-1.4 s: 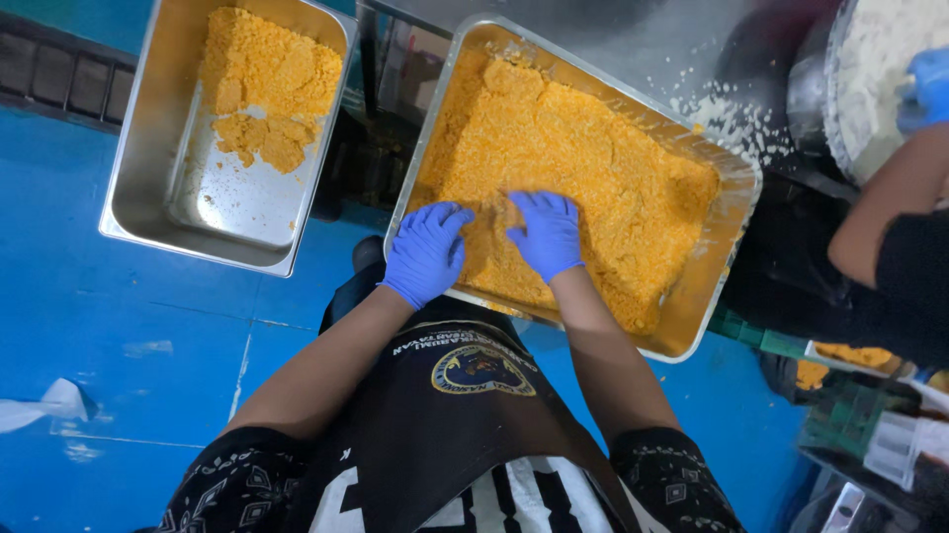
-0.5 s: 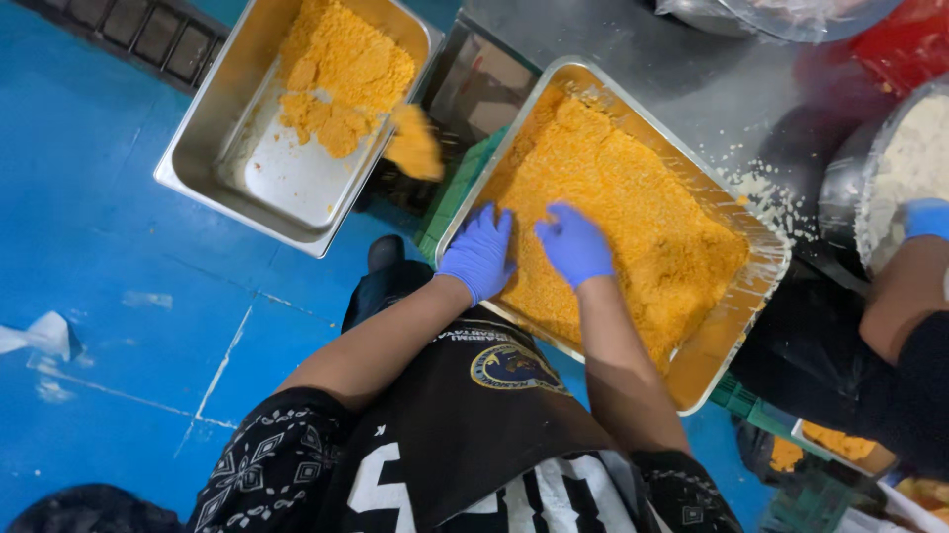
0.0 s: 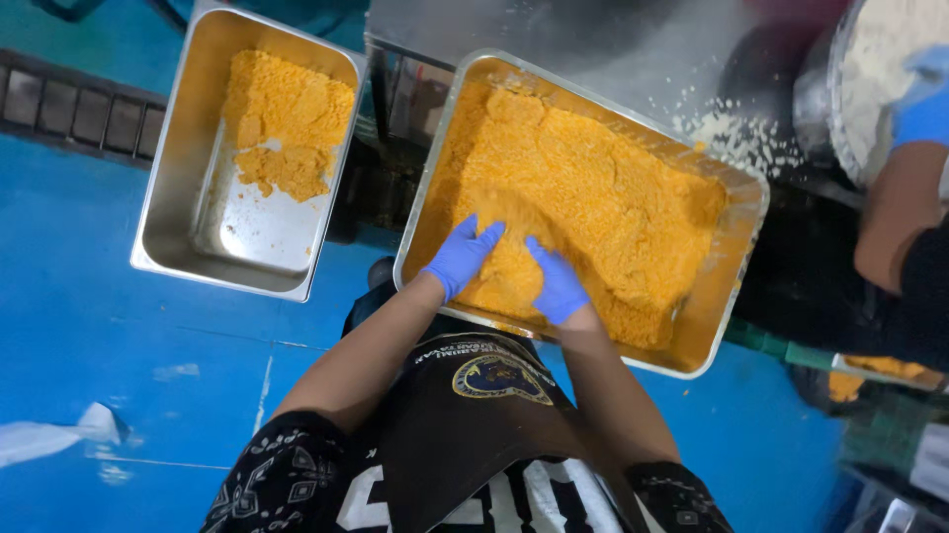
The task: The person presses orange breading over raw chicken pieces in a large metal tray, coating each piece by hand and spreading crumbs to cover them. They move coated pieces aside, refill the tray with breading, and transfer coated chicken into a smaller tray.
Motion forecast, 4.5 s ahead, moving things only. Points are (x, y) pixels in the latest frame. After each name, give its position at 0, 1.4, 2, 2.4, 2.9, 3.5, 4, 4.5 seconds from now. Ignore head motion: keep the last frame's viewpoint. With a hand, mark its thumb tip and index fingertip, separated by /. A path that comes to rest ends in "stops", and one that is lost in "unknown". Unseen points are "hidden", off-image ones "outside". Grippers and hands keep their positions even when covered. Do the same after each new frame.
large breaded chicken cutlet: hidden (555, 277) (527, 250) (533, 252) (459, 256) (479, 253) (519, 289) (507, 271)
left hand: (501, 227)/(496, 217) (540, 302)/(537, 250) (510, 263)/(515, 234) (463, 236)/(466, 208) (460, 267)/(462, 239) (456, 260)/(452, 230) (488, 304)/(472, 299) (470, 274)/(467, 257)
right hand: (533, 241)/(513, 237) (570, 287)/(566, 277) (528, 265)/(539, 240) (546, 290)/(551, 247) (462, 298)/(460, 247) (484, 285)/(498, 239) (546, 308)/(552, 303) (505, 268)/(517, 230)

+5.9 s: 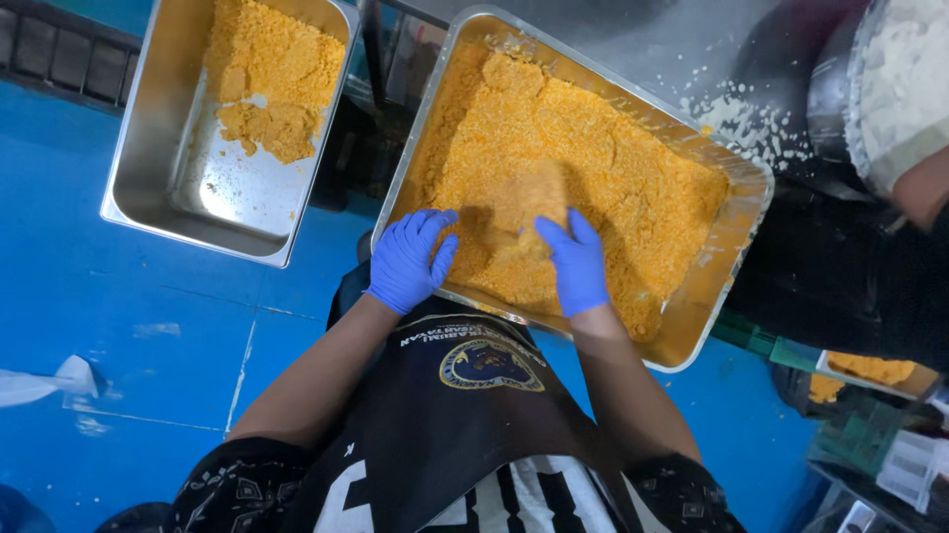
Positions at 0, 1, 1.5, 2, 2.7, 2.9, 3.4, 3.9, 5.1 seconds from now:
large breaded chicken cutlet: (529, 203) (480, 238) (537, 227) (541, 222) (592, 167) (377, 120) (228, 158) stops
left hand: (453, 241)/(450, 216) (451, 240)/(450, 215) (449, 242)/(447, 215) (456, 241)/(456, 217) (465, 257)/(462, 241) (466, 257)/(461, 239) (473, 263)/(465, 197) (481, 253)/(490, 221) (492, 285)/(518, 244)
right hand: (544, 225)/(547, 210) (458, 265)/(484, 208) (547, 230)/(583, 215) (538, 221)/(542, 204) (522, 153)/(514, 137) (381, 113)/(383, 90) (520, 268)/(541, 233) (560, 260)/(558, 248) (618, 242)/(644, 248)

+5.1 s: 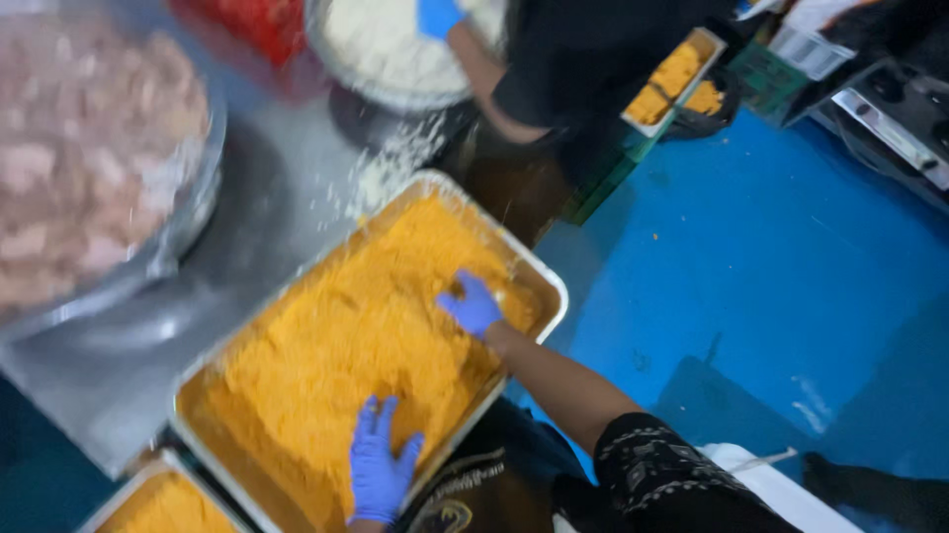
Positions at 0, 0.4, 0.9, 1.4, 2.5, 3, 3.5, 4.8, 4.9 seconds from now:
breaded chicken cutlet: hidden hidden (474, 305) (450, 333) (428, 391) (424, 368) (417, 349) (435, 348) (436, 336)
left hand: (419, 435)/(390, 398) (440, 437)/(431, 397) (442, 433)/(422, 395) (366, 458)/(338, 440) (357, 478)/(328, 462) (355, 473)/(327, 459) (354, 472)/(321, 462) (355, 471)/(324, 459) (350, 478)/(322, 465)
right hand: (437, 297)/(457, 270) (434, 307)/(443, 280) (453, 301)/(455, 288) (443, 362)/(430, 342) (401, 452)/(354, 416) (411, 439)/(359, 383) (391, 380)/(384, 356) (407, 388)/(399, 369) (409, 367)/(404, 352)

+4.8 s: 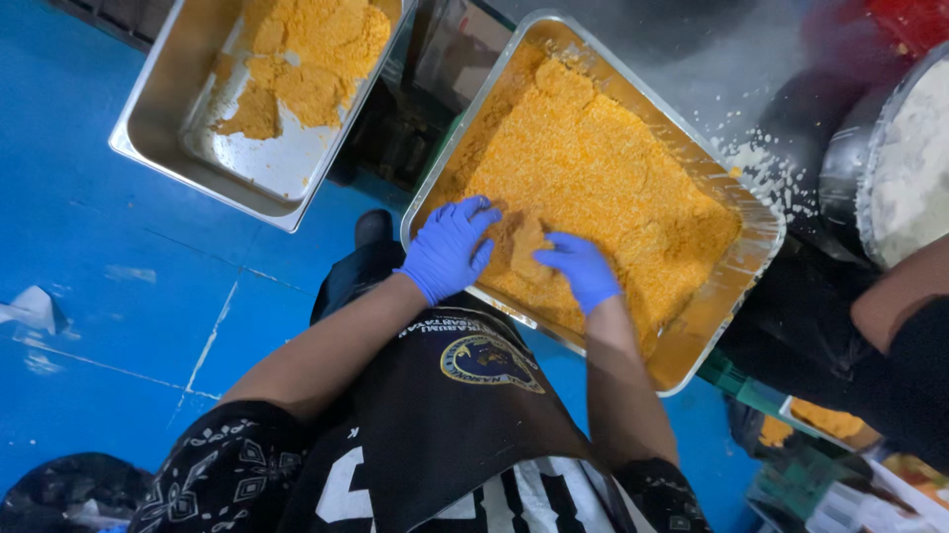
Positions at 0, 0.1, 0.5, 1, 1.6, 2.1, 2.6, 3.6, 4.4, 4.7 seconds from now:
breaded chicken cutlet: (526, 246) (544, 247) (306, 97) stops
tiny breaded chicken scrap: hidden hidden hidden hidden hidden hidden hidden hidden (519, 183) (380, 176)
left hand: (489, 246)/(496, 212) (480, 242)/(488, 210) (485, 239)/(483, 226) (485, 239)/(487, 205) (503, 210)/(481, 169) (483, 270)/(481, 208) (498, 251)/(482, 225) (535, 240)/(556, 214) (406, 160)/(414, 154) (279, 160)/(271, 138)
right hand: (538, 257)/(545, 238) (566, 258)/(568, 243) (556, 205)/(559, 172) (634, 232)/(665, 225) (641, 242)/(606, 234) (559, 294)/(578, 282) (558, 271)/(562, 256) (560, 294)/(573, 282) (565, 286)/(579, 279) (584, 291)/(592, 282)

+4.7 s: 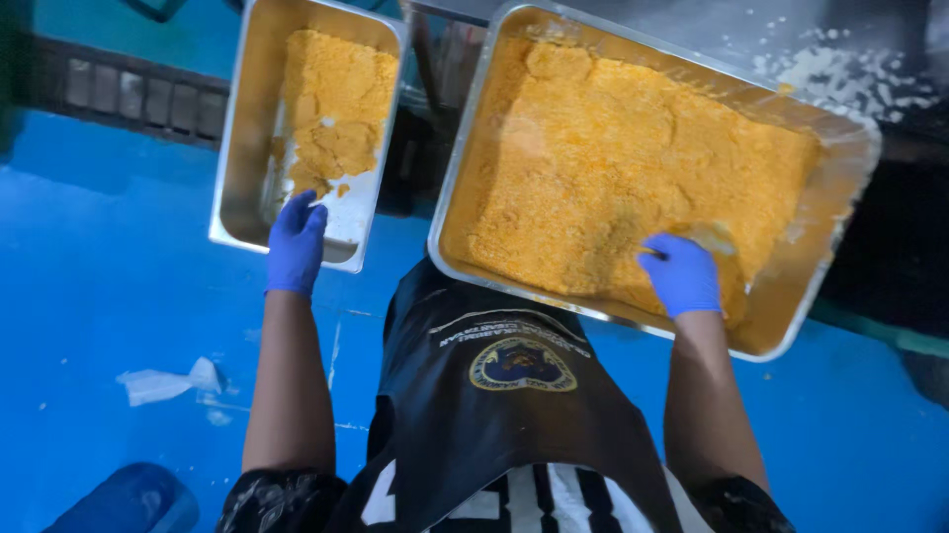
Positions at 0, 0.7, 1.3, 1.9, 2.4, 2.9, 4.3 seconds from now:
breaded chicken piece: (667, 241) (624, 230) (624, 240) (578, 226) (573, 215) (601, 215) (560, 223)
left hand: (322, 209)/(314, 193) (413, 200)/(397, 177) (470, 199)/(429, 158) (466, 199)/(426, 157) stops
right hand: (638, 258)/(645, 246) (619, 251)/(632, 215) (636, 217)/(614, 204) (541, 250)/(563, 188) (531, 239)/(583, 182) (585, 216)/(615, 192) (540, 236)/(540, 208)

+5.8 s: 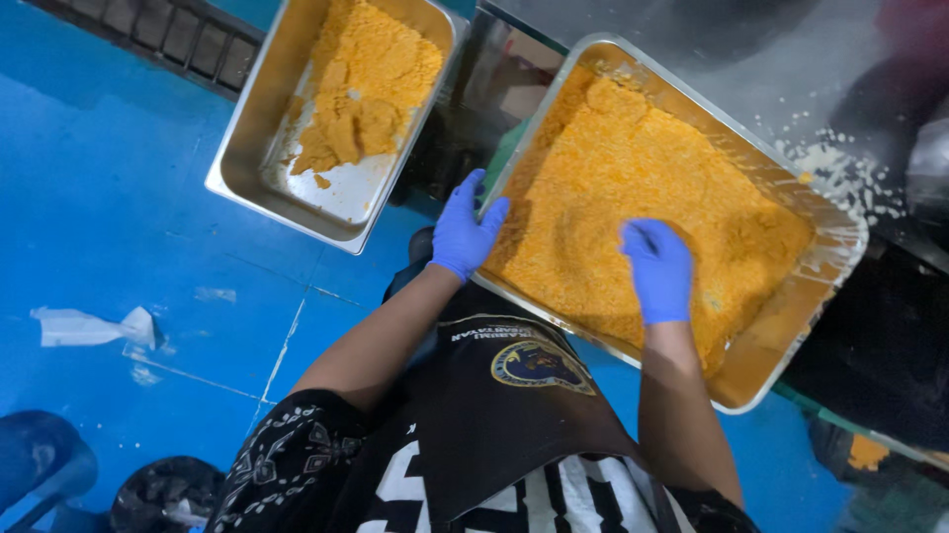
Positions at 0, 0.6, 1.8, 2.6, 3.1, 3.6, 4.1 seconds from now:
small breaded chicken piece: hidden (665, 267) (617, 264) (603, 270) (618, 261) (614, 268) (592, 275)
right hand: (626, 230)/(629, 222) (641, 266)/(680, 253) (645, 282)/(647, 264) (560, 286)/(602, 231) (617, 270)/(631, 255) (646, 265)/(712, 250) (541, 283)/(577, 239)

